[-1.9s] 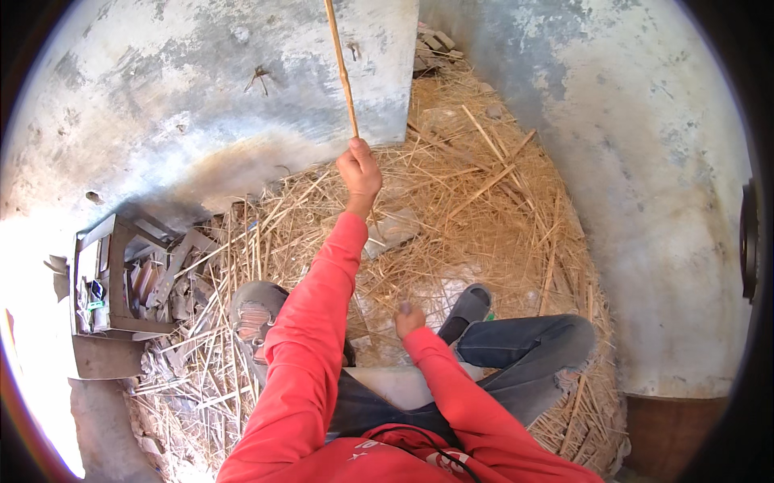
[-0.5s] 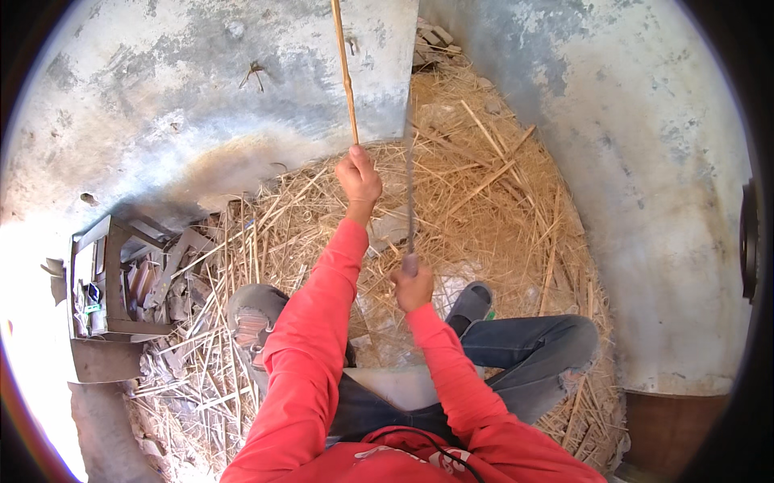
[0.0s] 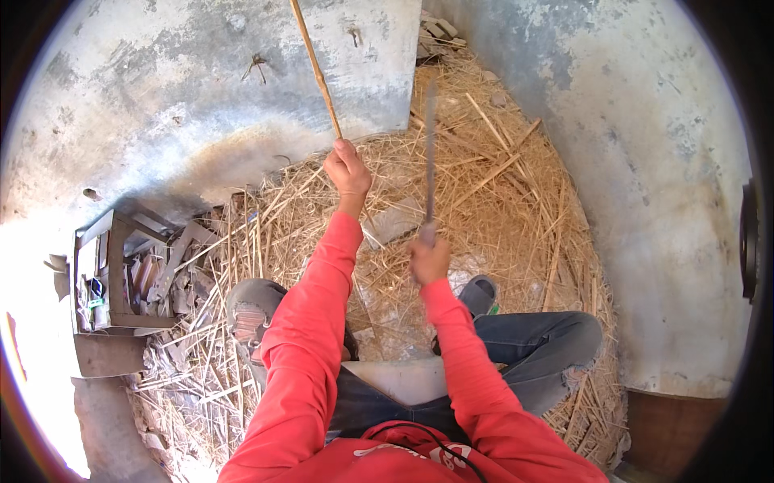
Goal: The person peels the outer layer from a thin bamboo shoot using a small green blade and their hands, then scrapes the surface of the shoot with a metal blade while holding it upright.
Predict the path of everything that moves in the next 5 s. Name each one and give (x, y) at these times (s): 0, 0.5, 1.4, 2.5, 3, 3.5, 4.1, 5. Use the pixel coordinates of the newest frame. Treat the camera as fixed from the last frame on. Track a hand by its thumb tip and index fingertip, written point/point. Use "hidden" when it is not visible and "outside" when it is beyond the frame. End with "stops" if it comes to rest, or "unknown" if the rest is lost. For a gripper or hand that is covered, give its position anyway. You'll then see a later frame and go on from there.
thin bamboo strip: (327, 94) (283, 108) (312, 249) (343, 338) (371, 403) (374, 358) (385, 335) (359, 312)
long metal blade with handle: (431, 193) (473, 230) (580, 343) (556, 373) (556, 373) (556, 373) (556, 373) hidden
green utility knife: (493, 309) (493, 309) (493, 309) (493, 309) (493, 309) (493, 309) (491, 315) (563, 188)
left hand: (335, 136)/(352, 160) (315, 143)/(327, 170) (165, 299)/(202, 302) (190, 333)/(214, 348) (379, 412)/(359, 387) (369, 385)/(372, 367) (381, 360)/(384, 332) (403, 234)/(414, 198)
right hand: (412, 238)/(412, 246) (432, 278)/(435, 279) (574, 349)/(586, 351) (566, 295)/(512, 310) (507, 300)/(469, 317) (536, 296)/(526, 291) (481, 323)/(491, 315) (521, 176)/(510, 186)

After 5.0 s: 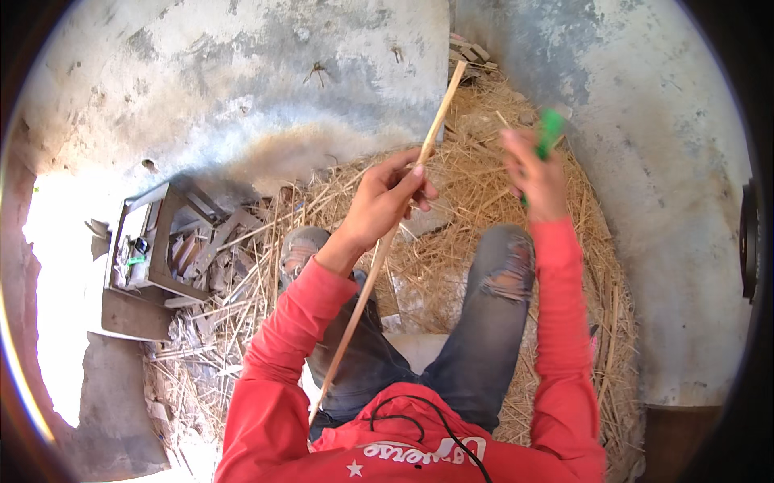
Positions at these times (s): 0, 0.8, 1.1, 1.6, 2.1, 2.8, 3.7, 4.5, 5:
thin bamboo strip: (387, 239) (405, 191) (394, 184) (401, 187) (407, 206) (410, 203) (398, 204) (391, 190) (398, 192)
green utility knife: (543, 147) (462, 114) (440, 151) (422, 183) (471, 127) (481, 112) (421, 194) (467, 123) (422, 192)
left hand: (422, 171)/(431, 156) (403, 195)/(419, 191) (395, 182)/(408, 176) (401, 191)/(414, 189) (409, 213)/(422, 207) (413, 209)/(423, 199) (402, 205)/(403, 196) (392, 200)/(401, 189) (399, 201)/(407, 192)
right hand: (506, 137)/(502, 149) (463, 122)/(466, 133) (431, 158)/(441, 162) (414, 185)/(433, 194) (466, 129)/(478, 143) (466, 115)/(477, 109) (409, 196)/(433, 208) (464, 129)/(476, 134) (410, 192)/(430, 207)

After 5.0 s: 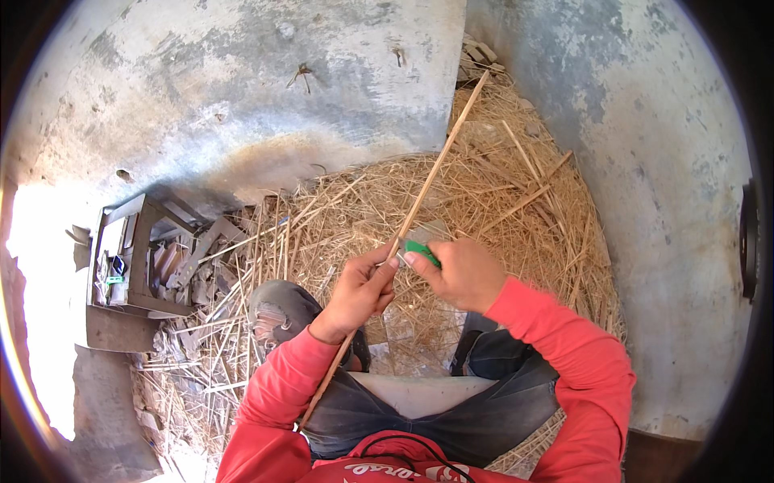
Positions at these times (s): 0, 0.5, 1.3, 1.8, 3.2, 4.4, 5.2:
thin bamboo strip: (395, 246) (392, 279) (393, 263) (387, 262) (387, 262) (402, 269) (396, 262)
green utility knife: (424, 252) (472, 181) (544, 151) (417, 248) (424, 234) (500, 172) (432, 254)
left hand: (395, 260)/(406, 244) (400, 282)/(411, 266) (393, 281)/(398, 259) (390, 273)/(386, 250) (388, 278)/(386, 258) (399, 289)/(412, 268) (399, 279)/(404, 250)
right hand: (410, 255)/(431, 263) (458, 181)/(475, 197) (538, 150)/(537, 161) (404, 252)/(431, 261) (414, 237)/(433, 245) (479, 172)/(476, 199) (419, 255)/(436, 255)

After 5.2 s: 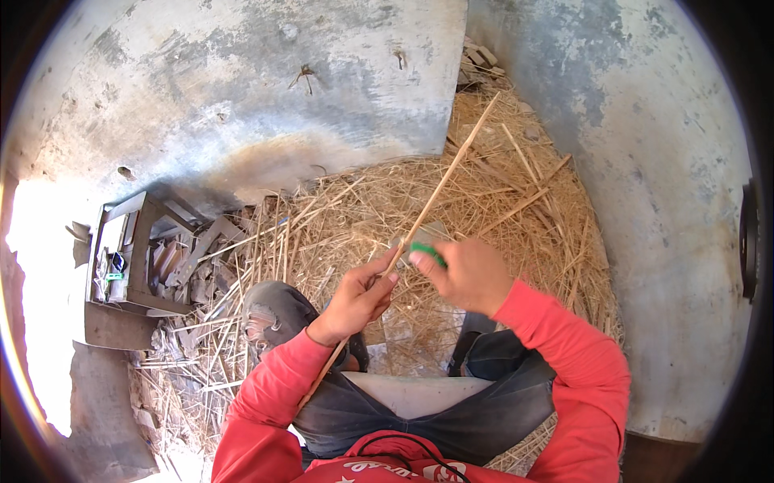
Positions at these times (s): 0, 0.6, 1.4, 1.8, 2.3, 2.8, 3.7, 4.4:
green utility knife: (429, 254) (462, 196) (500, 184) (486, 187) (479, 195) (426, 237) (472, 200) (473, 184)
right hand: (416, 254)/(433, 255) (442, 204)/(459, 229) (486, 184)/(496, 194) (459, 189)/(462, 202) (451, 201)/(454, 208) (414, 242)/(436, 250) (458, 201)/(474, 221) (462, 184)/(476, 202)

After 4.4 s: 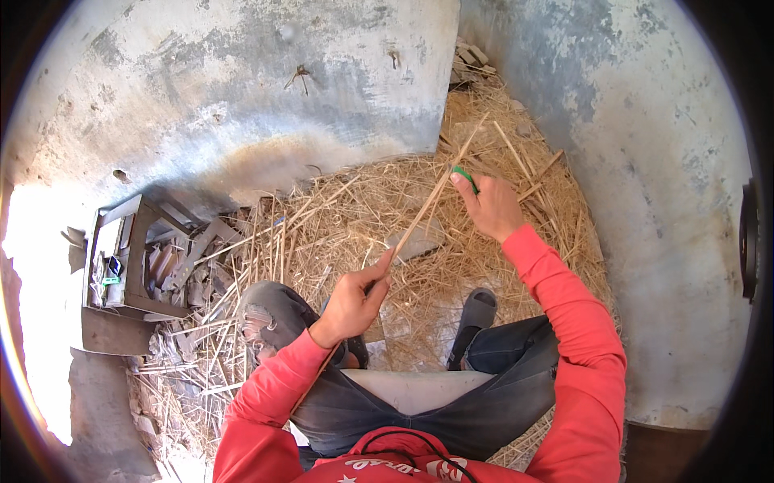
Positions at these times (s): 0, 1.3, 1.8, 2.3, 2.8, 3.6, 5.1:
thin bamboo strip: (388, 266) (405, 264) (384, 262) (388, 277) (384, 259) (383, 268) (387, 271)
green utility knife: (466, 179) (482, 182) (422, 235) (472, 174) (412, 252) (441, 201) (456, 188)
left hand: (387, 283)/(389, 254) (403, 280)/(409, 255) (392, 274)/(387, 246) (388, 290)/(387, 263) (381, 280)/(392, 256) (386, 276)/(398, 255) (387, 281)/(403, 273)
right hand: (455, 179)/(469, 196) (456, 182)/(454, 193) (412, 239)/(437, 247) (464, 179)/(473, 200) (406, 250)/(418, 246) (428, 218)/(450, 218) (437, 195)/(455, 206)

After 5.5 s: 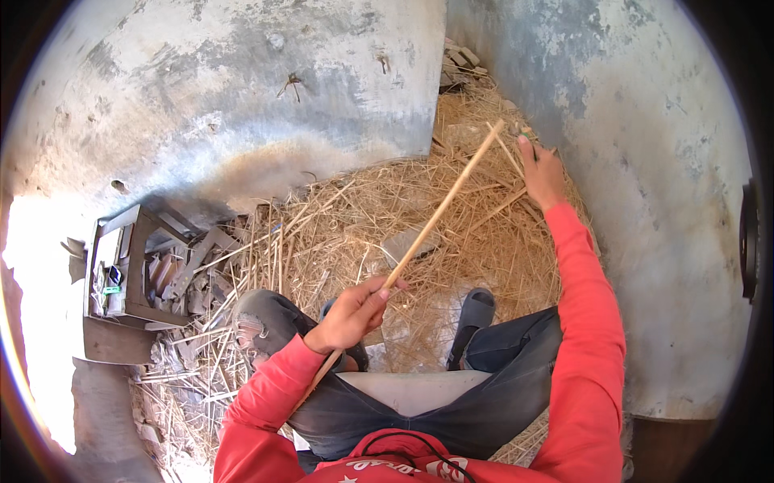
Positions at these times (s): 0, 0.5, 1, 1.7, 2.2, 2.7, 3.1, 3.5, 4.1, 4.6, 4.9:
thin bamboo strip: (395, 273) (413, 271) (409, 272) (401, 275) (390, 257) (373, 252) (360, 250) (341, 253) (371, 257) stops
green utility knife: (533, 151) (515, 173) (496, 183) (476, 181) (463, 197) (411, 260) (424, 256) (436, 260) (427, 274) stops
left hand: (386, 292)/(403, 286) (396, 290)/(408, 304) (408, 278)/(421, 285) (405, 269)/(417, 273) (394, 263)/(404, 258) (384, 254)/(385, 261) (373, 250)/(372, 258) (359, 242)/(353, 248) (400, 280)/(395, 278) stops
right hand: (522, 138)/(529, 168) (497, 151)/(491, 160) (471, 172)/(472, 180) (447, 189)/(449, 198) (451, 200)/(463, 213) (400, 273)/(425, 258) (412, 269)/(434, 255) (428, 275)/(445, 261) (420, 289)/(447, 275) stops

